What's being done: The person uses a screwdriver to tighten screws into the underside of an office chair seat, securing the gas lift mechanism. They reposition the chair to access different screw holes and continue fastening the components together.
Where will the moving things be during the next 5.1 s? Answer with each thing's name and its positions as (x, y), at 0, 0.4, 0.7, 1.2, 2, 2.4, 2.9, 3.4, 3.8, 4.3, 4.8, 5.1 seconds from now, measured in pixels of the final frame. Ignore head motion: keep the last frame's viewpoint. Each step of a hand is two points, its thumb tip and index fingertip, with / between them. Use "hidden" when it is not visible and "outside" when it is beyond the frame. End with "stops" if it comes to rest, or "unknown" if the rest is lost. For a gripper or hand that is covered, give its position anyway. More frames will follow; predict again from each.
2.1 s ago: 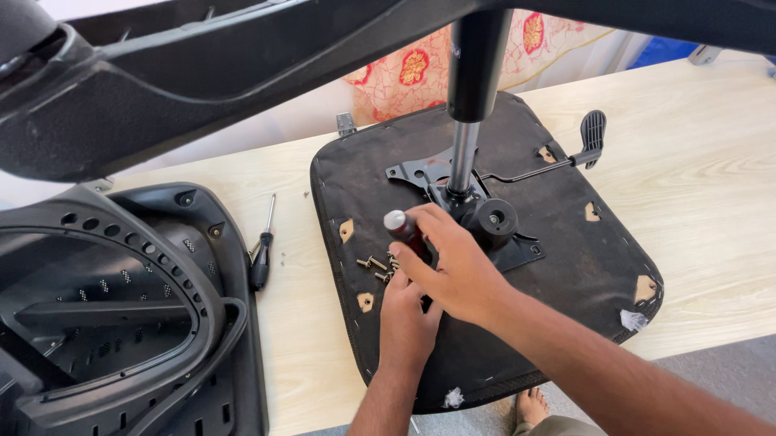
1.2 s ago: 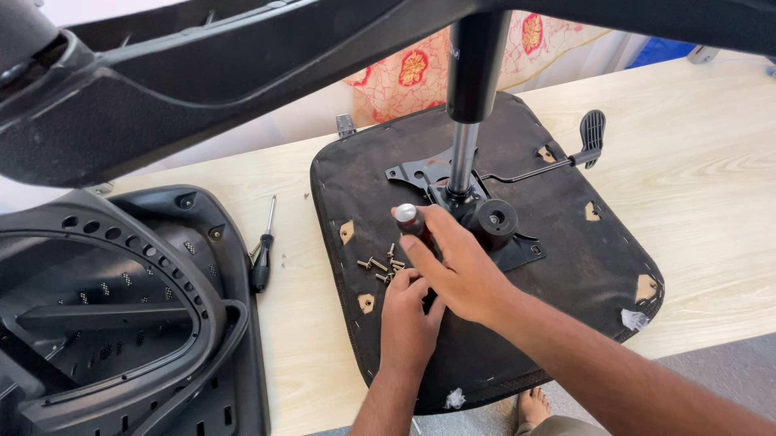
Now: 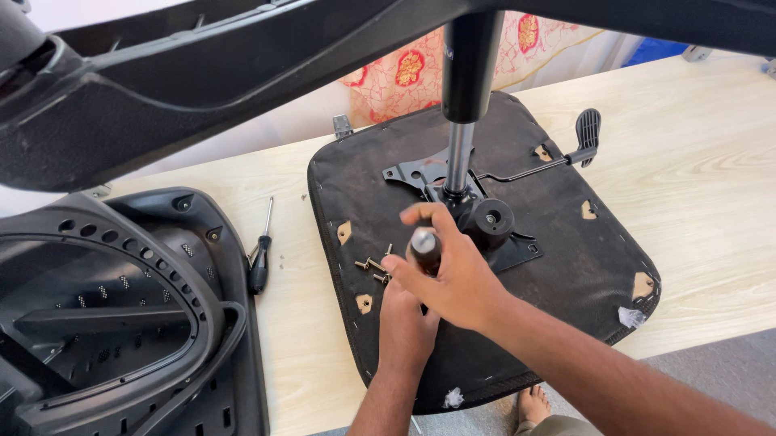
red and black screwdriver with silver cap: (426, 253) (425, 254) (412, 234) (418, 235) (419, 249) (404, 259) (407, 244) (425, 238) (420, 239) (421, 242) (420, 245) (418, 247)
right hand: (394, 266)/(406, 228) (396, 264)/(411, 244) (397, 245)/(402, 221) (401, 242)/(413, 211) (398, 265)/(400, 211) (388, 273)/(409, 240) (392, 262)/(404, 231) (410, 252)/(403, 218) (398, 265)/(391, 203) (422, 254)/(404, 227) (401, 262)/(389, 215) (418, 265)/(395, 226)

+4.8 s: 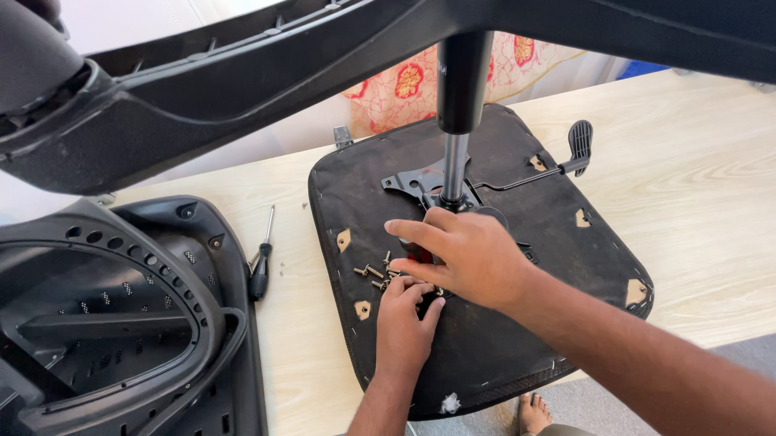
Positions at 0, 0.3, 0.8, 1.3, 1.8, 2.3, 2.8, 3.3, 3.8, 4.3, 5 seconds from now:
red and black screwdriver with silver cap: (418, 252) (416, 254) (417, 256) (421, 245) (412, 244) (407, 251) (403, 249) (411, 257) (417, 242) (410, 241) (447, 215)
left hand: (441, 303)/(431, 288) (441, 303)/(432, 291) (437, 284)/(430, 277) (437, 278)/(431, 276) (437, 279)/(433, 275) (432, 276)/(429, 273) (436, 280)/(430, 280) (432, 281)/(429, 283) (433, 276)/(429, 278) (439, 287)/(422, 266) (435, 313)/(428, 286)
right hand: (399, 268)/(388, 223) (417, 272)/(394, 233) (397, 274)/(400, 222) (405, 261)/(401, 213) (402, 263)/(385, 216) (423, 258)/(376, 219) (397, 275)/(386, 233) (404, 282)/(364, 237) (406, 263)/(412, 222) (418, 261)/(384, 217) (426, 224)/(459, 192)

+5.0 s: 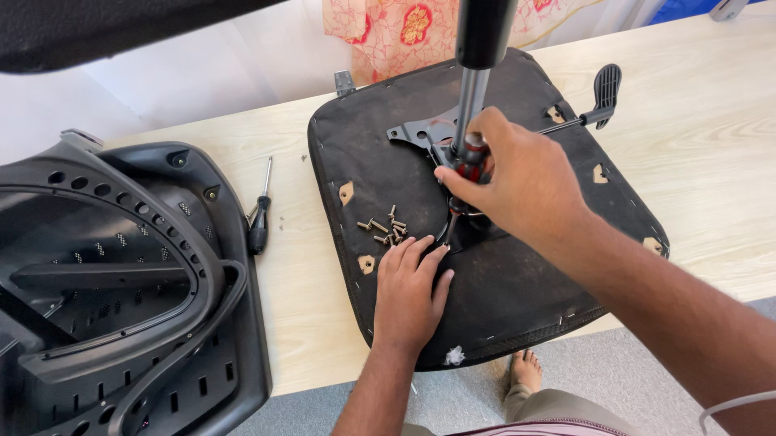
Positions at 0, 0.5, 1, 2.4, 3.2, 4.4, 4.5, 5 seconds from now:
red and black screwdriver with silver cap: (467, 170) (472, 181) (449, 193) (454, 176) (452, 187) (466, 193) (465, 190) (468, 175)
left hand: (447, 273)/(441, 246) (449, 271)/(443, 249) (448, 271)/(441, 250) (452, 275)/(448, 257) (452, 277)/(450, 258) (483, 294)/(456, 243) (484, 296)/(456, 243) (483, 301)/(453, 246)
right hand: (445, 179)/(481, 144) (470, 173)/(462, 136) (431, 218)/(442, 180) (425, 195)/(465, 162) (429, 206)/(450, 170) (432, 188)/(469, 179) (425, 186)/(452, 171) (454, 179)/(451, 160)

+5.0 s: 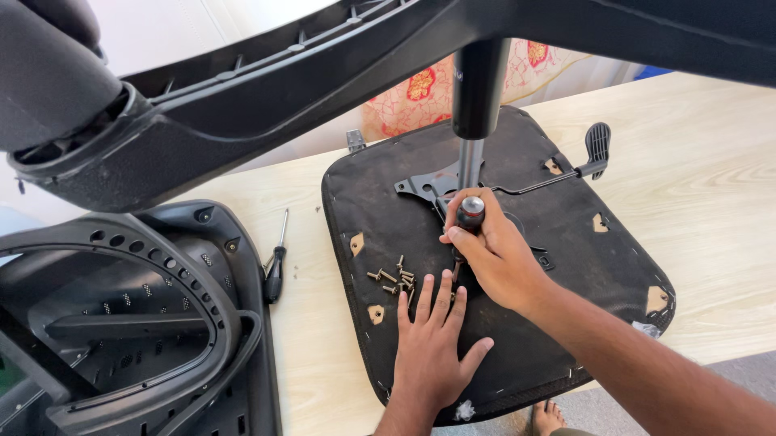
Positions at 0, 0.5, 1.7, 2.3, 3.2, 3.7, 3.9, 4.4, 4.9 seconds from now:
red and black screwdriver with silver cap: (467, 224) (475, 224) (466, 229) (467, 228) (460, 229) (442, 235) (449, 243) (451, 244) (444, 242)
left hand: (490, 342)/(459, 288) (482, 338)/(458, 293) stops
right hand: (454, 228)/(451, 210) (463, 225)/(463, 209) (454, 232)/(453, 217) (453, 234)/(452, 219) (449, 241)/(442, 215) (422, 249)/(441, 221) (421, 250)/(442, 230) stops

